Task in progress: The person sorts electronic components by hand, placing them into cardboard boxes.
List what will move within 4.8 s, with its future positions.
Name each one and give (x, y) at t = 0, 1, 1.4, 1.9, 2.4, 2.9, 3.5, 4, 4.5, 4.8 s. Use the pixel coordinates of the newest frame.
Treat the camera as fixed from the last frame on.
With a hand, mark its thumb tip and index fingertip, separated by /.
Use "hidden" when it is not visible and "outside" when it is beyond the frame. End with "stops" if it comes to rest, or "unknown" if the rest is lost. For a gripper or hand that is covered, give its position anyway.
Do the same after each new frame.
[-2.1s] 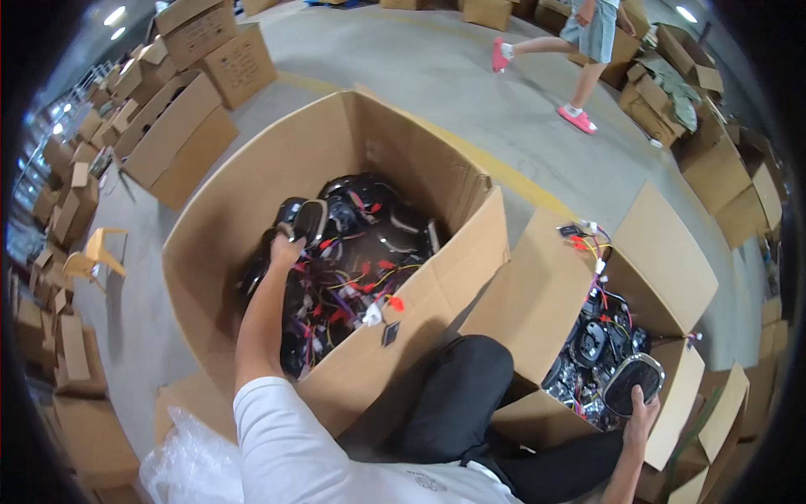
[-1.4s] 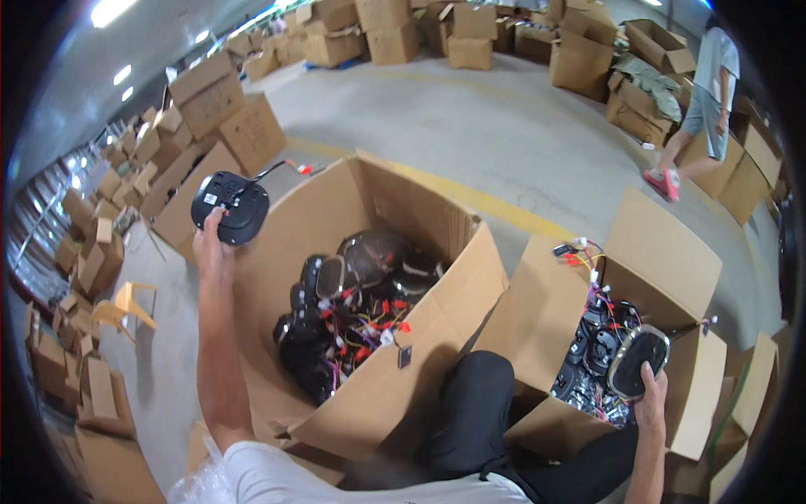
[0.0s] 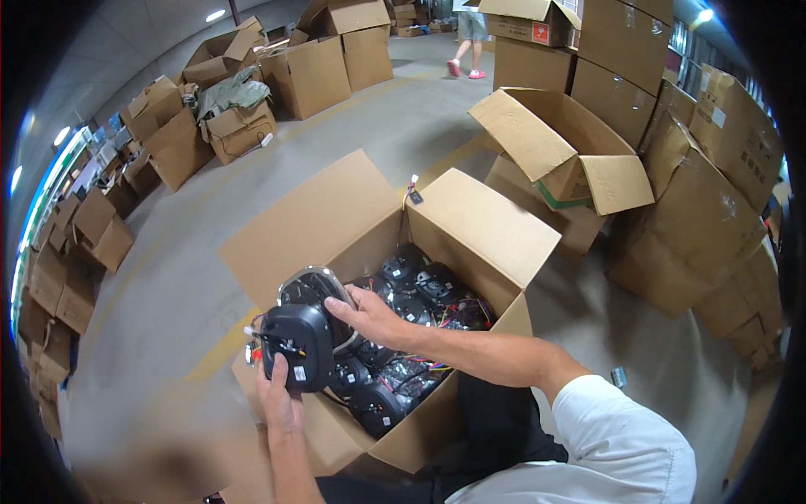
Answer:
black oval gauge unit with wires: (320, 300) (305, 330) (294, 334) (316, 329) hidden hidden hidden hidden hidden hidden
black oval gauge unit with wires: (296, 348) (302, 354) (303, 358) (329, 353) (412, 367) (411, 392) hidden hidden hidden hidden
left hand: (280, 354)/(277, 339) (283, 357)/(288, 345) (287, 359)/(287, 344) (322, 356)/(292, 336) (360, 395)/(343, 385) (356, 409)/(341, 399) (229, 452)/(225, 440) outside outside outside
right hand: (328, 301)/(325, 304) (314, 366)/(310, 334) (318, 369)/(320, 352) (332, 353)/(328, 323) (399, 364)/(410, 351) (411, 381)/(410, 370) (398, 368)/(399, 356) (407, 369)/(409, 358) (405, 371)/(410, 363) (414, 364)/(419, 356)

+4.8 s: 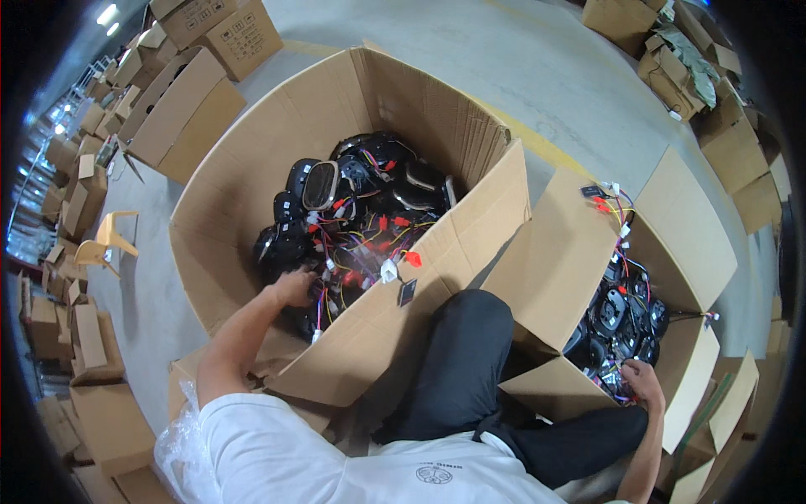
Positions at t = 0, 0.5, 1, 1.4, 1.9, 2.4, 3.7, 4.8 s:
black oval gauge unit with wires: hidden (281, 272) (208, 301) outside (657, 335) (673, 295) (662, 336) (659, 338)
black oval gauge unit with wires: hidden (315, 281) (291, 275) hidden (669, 357) (677, 351) (673, 366) (670, 323)
left hand: (312, 294)/(317, 280) (283, 239)/(271, 241) (114, 69)/(121, 96) unknown
right hand: (627, 372)/(626, 370) (633, 381)/(633, 378) (628, 377)/(629, 370) (624, 361)/(688, 251) (720, 300)/(698, 309) (726, 311)/(700, 312) (722, 338)/(701, 319) (681, 348)/(680, 341)

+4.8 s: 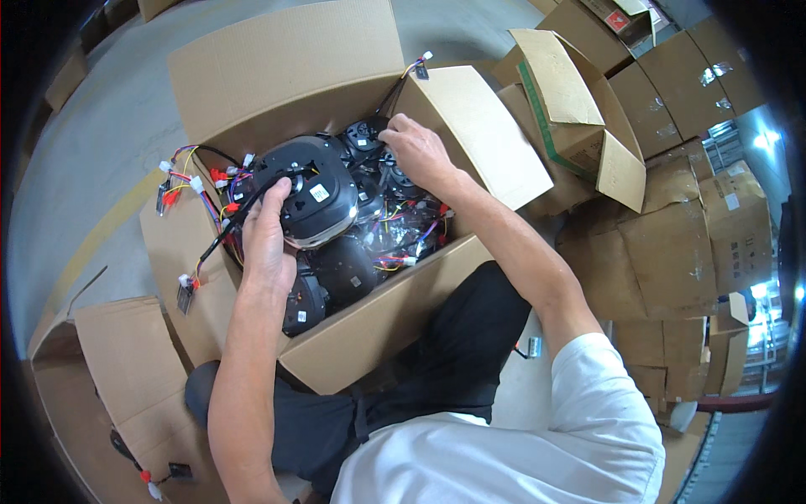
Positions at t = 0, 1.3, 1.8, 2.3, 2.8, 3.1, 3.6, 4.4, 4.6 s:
black oval gauge unit with wires: (312, 217) (375, 234) hidden hidden hidden hidden hidden hidden hidden
black oval gauge unit with wires: (304, 186) (365, 218) (383, 251) hidden hidden hidden hidden (392, 242) (392, 242)
black oval gauge unit with wires: hidden hidden hidden hidden hidden (221, 501) outside outside hidden
left hand: (287, 183)/(294, 178) (361, 212)/(359, 211) (348, 234)/(339, 229) (219, 333)/(217, 305) (162, 475)/(168, 481) (205, 487)/(205, 487) outside outside unknown
right hand: (397, 147)/(388, 143) (378, 207)/(373, 204) (383, 243)/(396, 240) (391, 254)/(389, 234) (395, 247)/(399, 245) (391, 246)/(402, 252) (392, 237)/(397, 240) (398, 235)/(399, 236) (392, 241)/(393, 240)

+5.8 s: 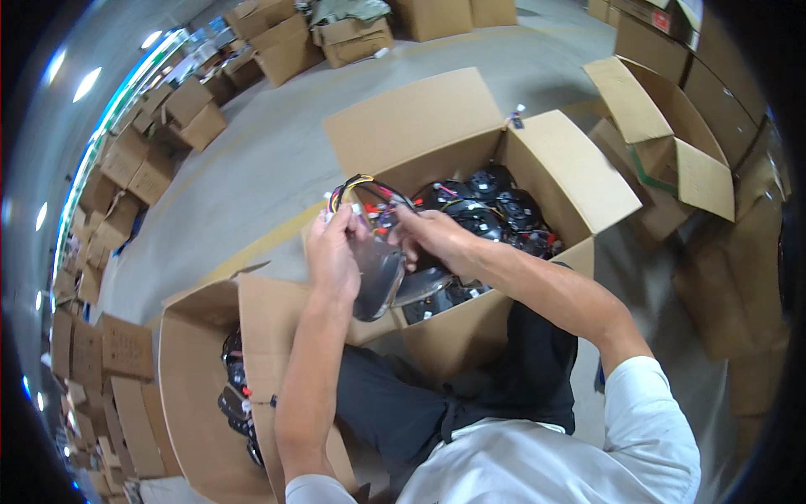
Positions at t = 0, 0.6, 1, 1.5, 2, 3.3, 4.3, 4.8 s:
black oval gauge unit with wires: (375, 280) (422, 264) (437, 237) (333, 221) (388, 221) (235, 278) hidden hidden
black oval gauge unit with wires: (422, 285) (456, 293) (461, 276) (484, 215) (403, 235) (210, 283) (399, 230) (491, 245)
left hand: (345, 202)/(346, 210) (450, 162)/(446, 159) (425, 253)/(425, 207) (333, 221)/(338, 219) (382, 227)/(397, 218) (214, 306)/(217, 273) (360, 243)/(373, 232) (471, 240)/(477, 241)
right hand: (399, 210)/(393, 244) (429, 212)/(423, 235) (443, 203)/(439, 217) (516, 150)/(502, 153) (373, 167)/(364, 178) (370, 221)/(370, 209) (504, 194)/(500, 191) (518, 174)/(518, 173)

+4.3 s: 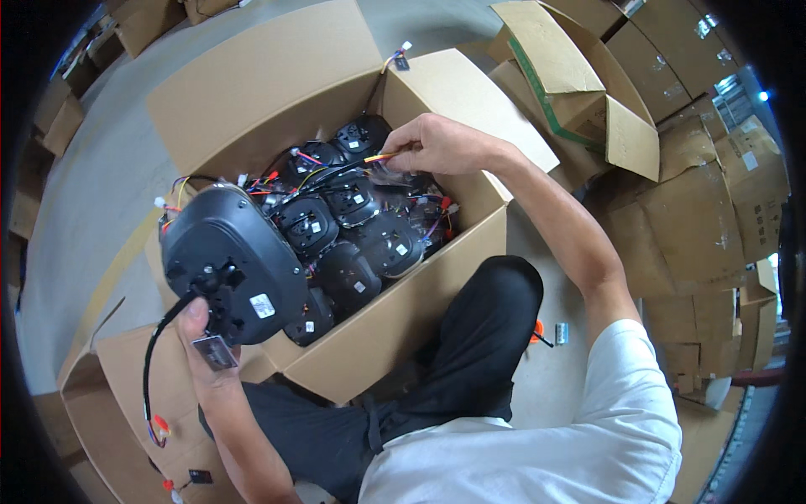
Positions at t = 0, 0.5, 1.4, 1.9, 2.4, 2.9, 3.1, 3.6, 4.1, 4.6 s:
black oval gauge unit with wires: (234, 265) (370, 235) (455, 202) (446, 208) (436, 214) stops
left hand: (188, 304)/(204, 269) (342, 235)/(350, 230) (435, 213)/(424, 201) (447, 231)/(457, 214) (433, 242)/(441, 217) (203, 226)/(184, 227) (275, 213)/(268, 196) (197, 185)/(180, 177) (250, 201)/(243, 200) (300, 224)/(269, 214)
right hand: (386, 172)/(378, 166) (398, 130)/(399, 128) (438, 146)/(438, 148) (435, 144)/(437, 148) (436, 147)/(438, 150) (427, 141)/(431, 145) (435, 144)/(439, 148) (434, 143)/(436, 146) stops

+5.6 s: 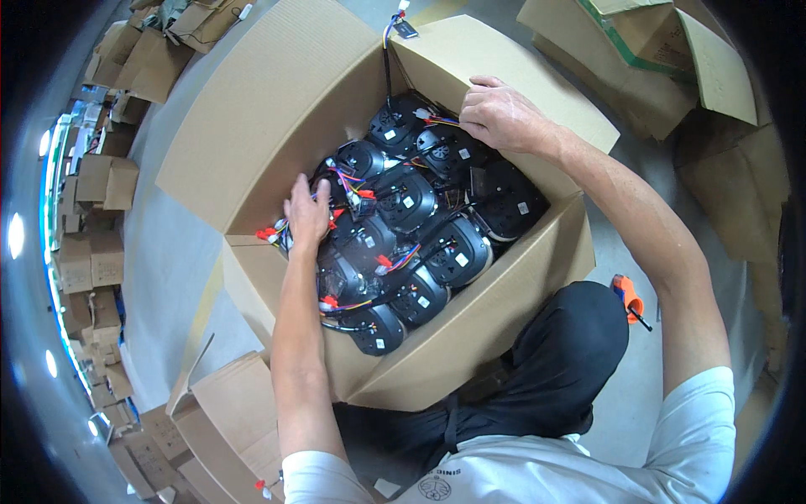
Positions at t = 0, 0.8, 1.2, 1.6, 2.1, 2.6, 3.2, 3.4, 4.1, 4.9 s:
left hand: (332, 187)/(308, 176) (286, 287)/(256, 269) (289, 282)/(261, 265) (288, 282)/(261, 267) (283, 288)/(260, 276) (287, 279)/(270, 272) (286, 278)/(272, 272) (281, 289)/(267, 280) (295, 357)/(282, 344) outside
right hand: (473, 127)/(476, 126) (407, 104)/(404, 98) (411, 80)/(417, 77) (383, 102)/(391, 106) (402, 129)/(410, 110) (413, 159)/(420, 118) (400, 181)/(397, 141) (354, 313)/(319, 293) (472, 253)/(475, 243) (456, 250)/(452, 255)

